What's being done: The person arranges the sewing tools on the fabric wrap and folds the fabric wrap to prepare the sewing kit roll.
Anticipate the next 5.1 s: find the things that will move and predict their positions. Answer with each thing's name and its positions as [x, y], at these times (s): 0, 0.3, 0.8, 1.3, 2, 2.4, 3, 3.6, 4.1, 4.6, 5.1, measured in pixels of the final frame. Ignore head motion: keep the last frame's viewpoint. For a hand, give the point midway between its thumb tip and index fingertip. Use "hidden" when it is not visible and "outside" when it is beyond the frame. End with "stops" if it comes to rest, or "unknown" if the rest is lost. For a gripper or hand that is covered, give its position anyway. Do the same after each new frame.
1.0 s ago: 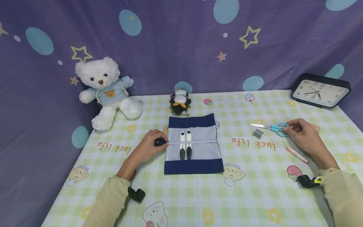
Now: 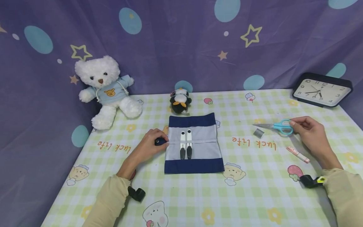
blue-handled scissors: [274, 127] [274, 126] [275, 125] [272, 124] [255, 119] [243, 119] [226, 120] [214, 124] [209, 126] [205, 127] [203, 129]
right hand: [286, 121] [286, 120] [285, 116] [279, 112] [260, 106] [247, 105] [229, 106] [215, 109] [209, 110] [204, 113] [201, 114]

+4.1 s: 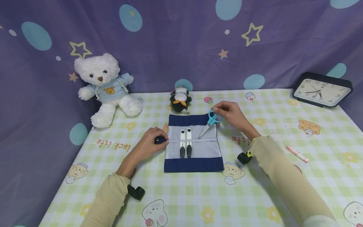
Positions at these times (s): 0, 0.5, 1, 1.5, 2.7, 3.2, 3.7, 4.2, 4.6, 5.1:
blue-handled scissors: [209, 125] [205, 126] [203, 128] [201, 130] [198, 139] stops
right hand: [209, 109] [204, 112] [201, 113] [198, 115] [191, 123] [190, 126] [190, 127] [189, 127] [192, 124] [214, 119]

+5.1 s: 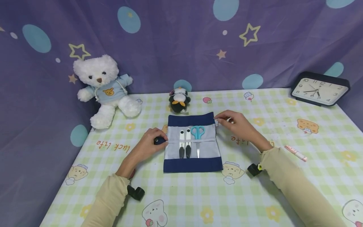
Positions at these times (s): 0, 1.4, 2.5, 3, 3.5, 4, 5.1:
gray thread spool: hidden [254, 137] [254, 137] [250, 134] [235, 132] [221, 131] [210, 134]
left hand: [164, 142] [188, 139] [199, 142] stops
right hand: [213, 119] [252, 137] [253, 137] [249, 134] [233, 132] [219, 130] [206, 133]

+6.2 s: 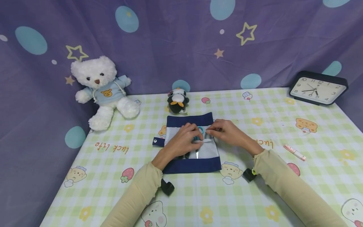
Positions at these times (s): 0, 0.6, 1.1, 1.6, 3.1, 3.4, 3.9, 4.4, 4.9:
left hand: [198, 142] [198, 142] [198, 141] [199, 141] [198, 141] [198, 141] [198, 141] [188, 139] [175, 140]
right hand: [202, 132] [202, 132] [203, 132] [204, 135] [203, 137] [203, 137] [207, 132] [231, 127] [260, 128]

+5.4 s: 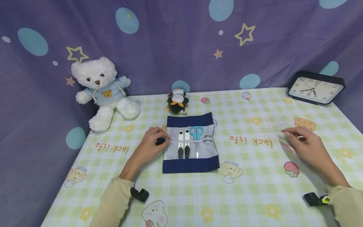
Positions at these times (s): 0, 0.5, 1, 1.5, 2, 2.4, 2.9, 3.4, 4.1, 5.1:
pink and white seam ripper: [291, 149] [291, 149] [294, 151] [294, 151] [294, 150] [293, 148] [290, 147] [280, 142] [254, 134] [214, 124]
right hand: [281, 132] [293, 143] [297, 153] [298, 154] [300, 152] [298, 150] [296, 146] [285, 141] [257, 130] [216, 119]

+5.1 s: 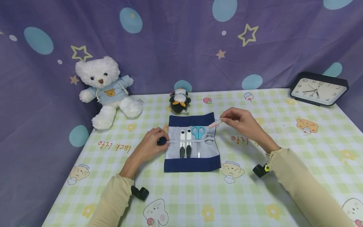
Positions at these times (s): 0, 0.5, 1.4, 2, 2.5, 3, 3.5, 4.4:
pink and white seam ripper: [216, 124] [201, 120] [179, 126] [176, 131] stops
right hand: [218, 119] [202, 116] [177, 121] [173, 126] stops

